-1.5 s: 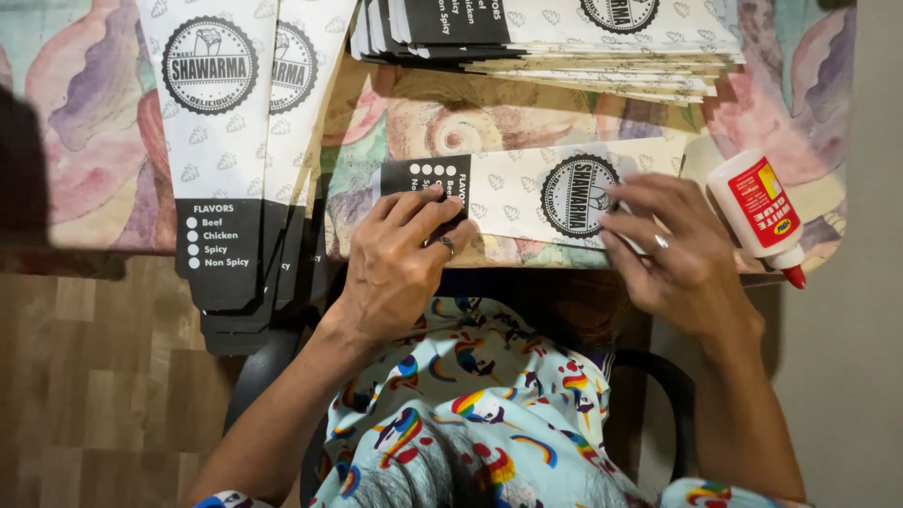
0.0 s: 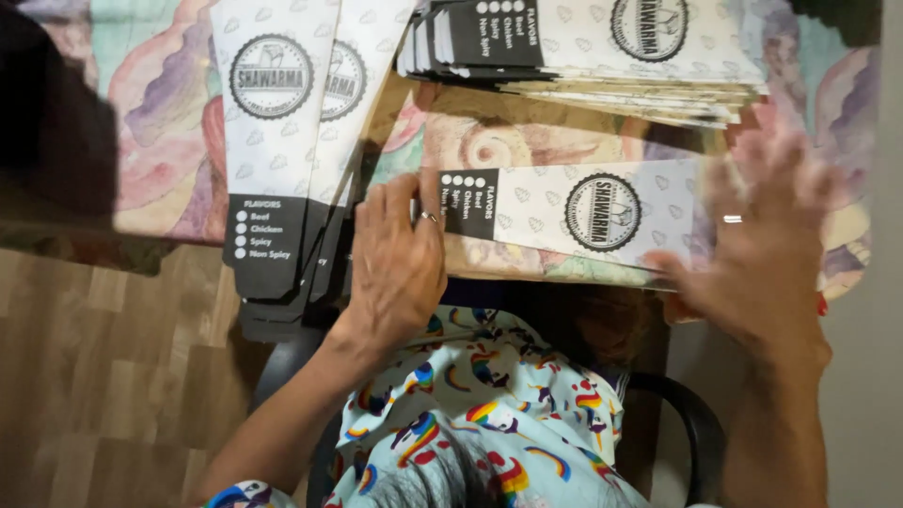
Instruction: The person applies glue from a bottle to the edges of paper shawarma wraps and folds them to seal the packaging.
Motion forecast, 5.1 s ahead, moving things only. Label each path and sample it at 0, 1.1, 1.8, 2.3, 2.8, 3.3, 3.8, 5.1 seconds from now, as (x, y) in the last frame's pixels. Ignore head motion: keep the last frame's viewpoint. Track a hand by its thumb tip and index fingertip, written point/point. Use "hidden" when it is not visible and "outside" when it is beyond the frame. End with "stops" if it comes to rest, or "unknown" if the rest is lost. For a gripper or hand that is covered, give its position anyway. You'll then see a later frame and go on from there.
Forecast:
white glue bottle with red cap: hidden (774, 225) (616, 226) (563, 213) (614, 288) (707, 285) (781, 211) (789, 222)
black and white paper shawarma wrapper: (553, 209) (572, 184) (565, 173) (572, 162) (557, 194) (550, 195) (546, 242) (305, 136)
black and white paper shawarma wrapper: (595, 34) (595, 34) (595, 34) (595, 34) (595, 34) (595, 34) (595, 34) (560, 199)
left hand: (427, 213)/(427, 161) (502, 187)/(491, 189) (487, 168)/(474, 183) (494, 174)/(485, 172) (496, 259)/(509, 231) (434, 264)/(425, 242) (517, 279)/(547, 244) (512, 236)/(524, 223)
right hand: (647, 265)/(712, 146) (750, 231)/(826, 219) (610, 237)/(660, 207) (572, 219)/(601, 214) (644, 274)/(625, 220) (746, 264)/(731, 222) (762, 199)/(793, 160) (665, 252)/(662, 239)

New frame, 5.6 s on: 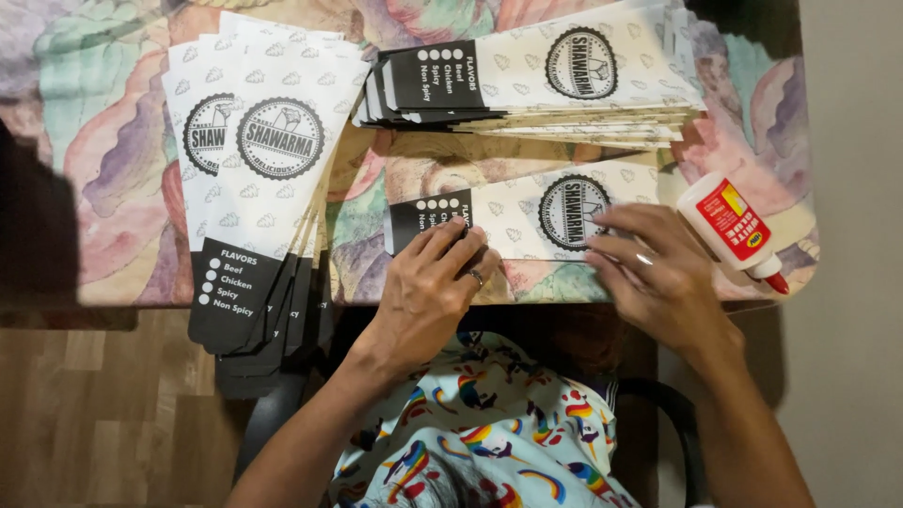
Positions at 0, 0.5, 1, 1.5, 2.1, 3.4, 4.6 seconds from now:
white glue bottle with red cap: (729, 224) (729, 224) (729, 224) (731, 228) (825, 256) (565, 245) (717, 295)
black and white paper shawarma wrapper: (525, 219) (524, 214) (524, 214) (525, 215) (526, 212) (552, 183) (521, 217)
left hand: (478, 261)/(493, 254) (505, 255)/(496, 276) (422, 250)/(383, 195) (478, 270)/(486, 242) (494, 253)/(486, 240) (454, 184)/(455, 203) (478, 294)/(490, 249)
right hand: (587, 254)/(590, 241) (562, 261)/(558, 175) (575, 263)/(599, 167) (726, 263)/(772, 197) (795, 265)/(869, 258) (542, 258)/(594, 241) (721, 297)/(732, 259)

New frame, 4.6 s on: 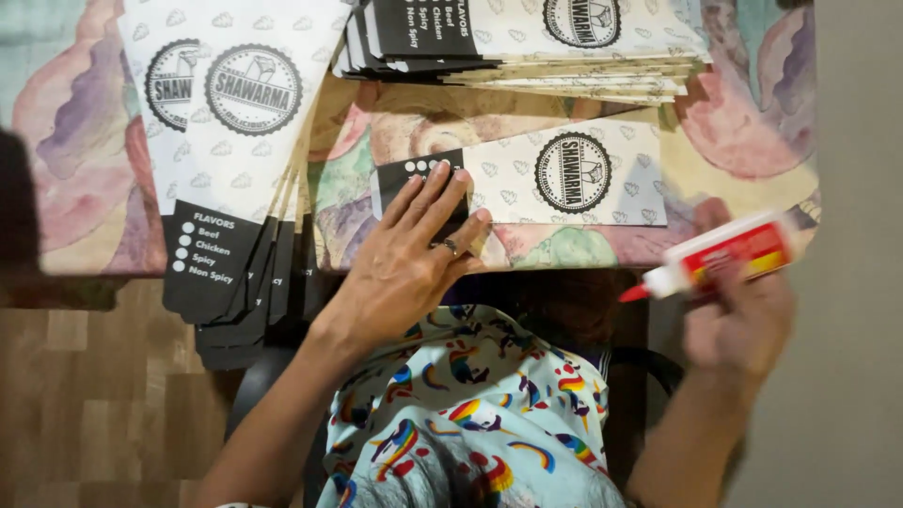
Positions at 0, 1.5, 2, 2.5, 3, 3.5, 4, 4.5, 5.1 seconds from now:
white glue bottle with red cap: (722, 257) (745, 166) stops
black and white paper shawarma wrapper: (522, 179) (520, 209) (516, 209) (518, 215) (516, 212) (520, 231) (156, 118) (202, 136) (202, 136)
left hand: (479, 257)/(492, 207) (520, 250)/(522, 246) (517, 256)/(522, 246) (495, 242)/(479, 244) (457, 262)/(381, 189) (490, 269)/(492, 260) (101, 153)/(30, 121) (377, 110)/(351, 61) (460, 65)/(480, 29)
right hand: (729, 257)/(739, 220) (624, 234)/(625, 243) (571, 228)/(560, 178) (603, 239)/(627, 157) (601, 241)/(630, 158) (600, 351)/(578, 333) (467, 254)/(458, 238) (473, 215)/(464, 201) (482, 241)/(476, 227)

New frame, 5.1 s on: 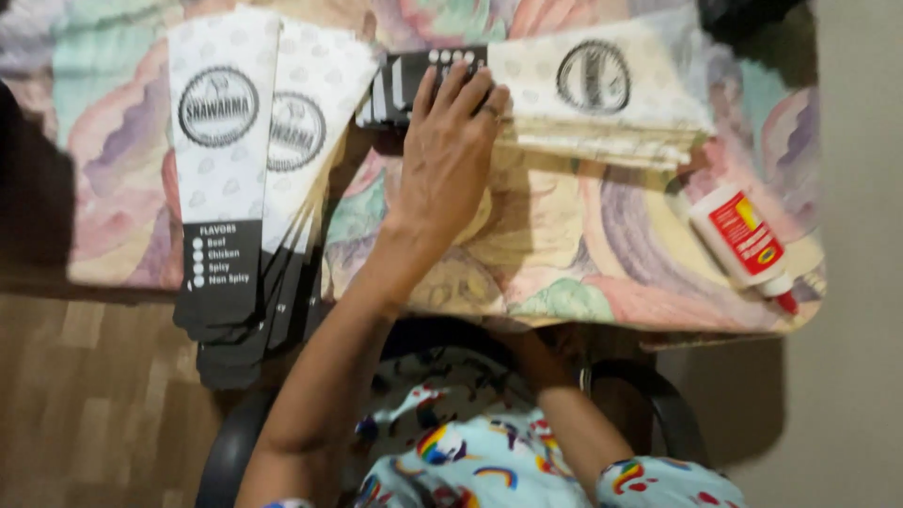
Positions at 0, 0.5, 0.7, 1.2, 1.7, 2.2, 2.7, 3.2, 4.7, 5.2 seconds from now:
black and white paper shawarma wrapper: (536, 80) (563, 141) (575, 168) (544, 241) (541, 240) (545, 242) (541, 243) stops
right hand: (489, 286)/(485, 270) (640, 353)/(542, 335) (661, 365)/(549, 338) (677, 383)/(623, 333) (648, 300)/(644, 290) (645, 297)/(651, 293) (646, 289)/(648, 292) (623, 296)/(624, 290) (609, 289)/(632, 193) (603, 287)/(635, 196)

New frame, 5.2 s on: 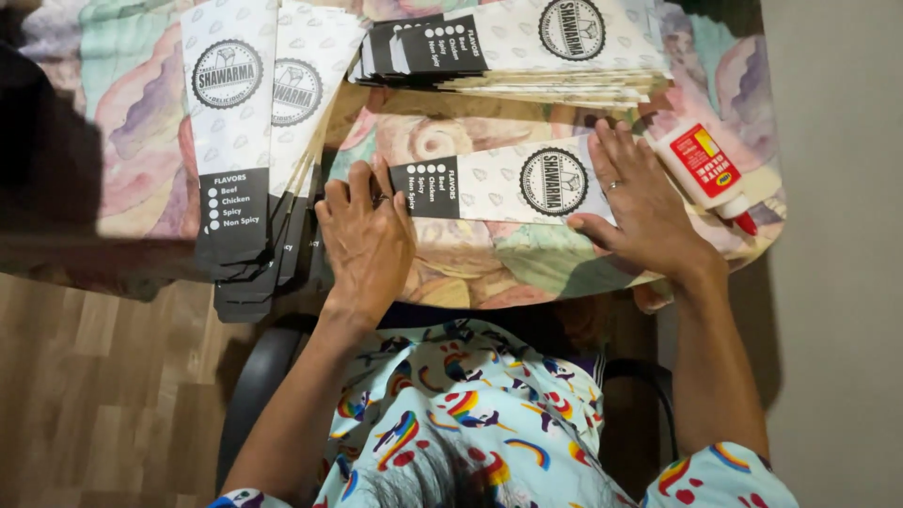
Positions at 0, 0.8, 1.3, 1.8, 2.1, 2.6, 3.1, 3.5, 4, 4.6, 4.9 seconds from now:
white glue bottle with red cap: (704, 167) (704, 167) (704, 167) (704, 167) (704, 167) (704, 167) (704, 167) (704, 167) (708, 168) (826, 174) (741, 226)
black and white paper shawarma wrapper: (508, 183) (506, 184) (509, 182) (508, 179) (507, 179) (509, 178) (508, 175) (509, 175) (521, 170) (529, 173) (537, 174)
left hand: (400, 195)/(378, 159) (395, 196)/(376, 160) (500, 210)/(504, 151) (499, 207)/(499, 147) (499, 205)/(499, 146) (491, 196)/(498, 141) (487, 202)/(488, 141) (435, 206)/(446, 137) (484, 211)/(498, 190) (480, 191)/(489, 191) (473, 166)/(463, 167)
right hand: (570, 221)/(591, 135) (569, 219)/(586, 139) (574, 217)/(586, 135) (573, 213)/(581, 131) (573, 212)/(580, 133) (574, 215)/(580, 131) (559, 207)/(576, 132) (631, 212)/(614, 154) (689, 199)/(734, 145) (803, 191)/(854, 162) (731, 234)/(786, 222)

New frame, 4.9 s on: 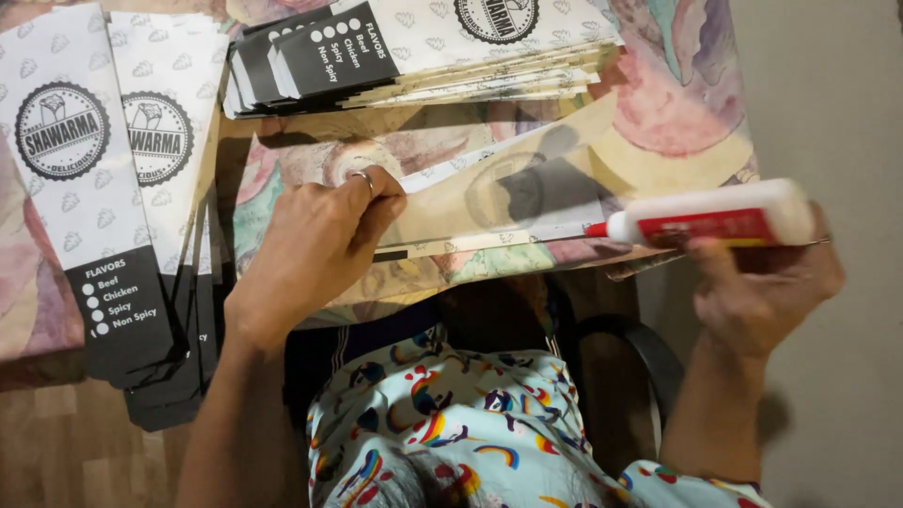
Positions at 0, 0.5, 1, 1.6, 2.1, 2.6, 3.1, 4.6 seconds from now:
white glue bottle with red cap: (710, 220) (689, 223) (493, 238) (458, 237) (565, 285) (678, 178) (658, 173) (658, 173)
black and white paper shawarma wrapper: (473, 198) (461, 195) (452, 179) (442, 189) (436, 207) (423, 243) (102, 221) (112, 237)
black and white paper shawarma wrapper: (437, 28) (437, 28) (437, 28) (437, 28) (437, 28) (437, 28) (436, 14) (459, 216)
left hand: (395, 202)/(385, 203) (382, 189)/(374, 205) (380, 182)/(385, 185) (400, 204)/(392, 195) (395, 293)/(418, 247) (371, 300)/(377, 295) (59, 296)/(22, 303) (402, 274)/(414, 255)
right hand: (699, 230)/(758, 210) (681, 232)/(733, 207) (496, 254)/(544, 220) (477, 263)/(510, 223) (582, 285)/(577, 227) (693, 167)/(717, 183) (493, 80)/(471, 18) (535, 247)/(534, 240)

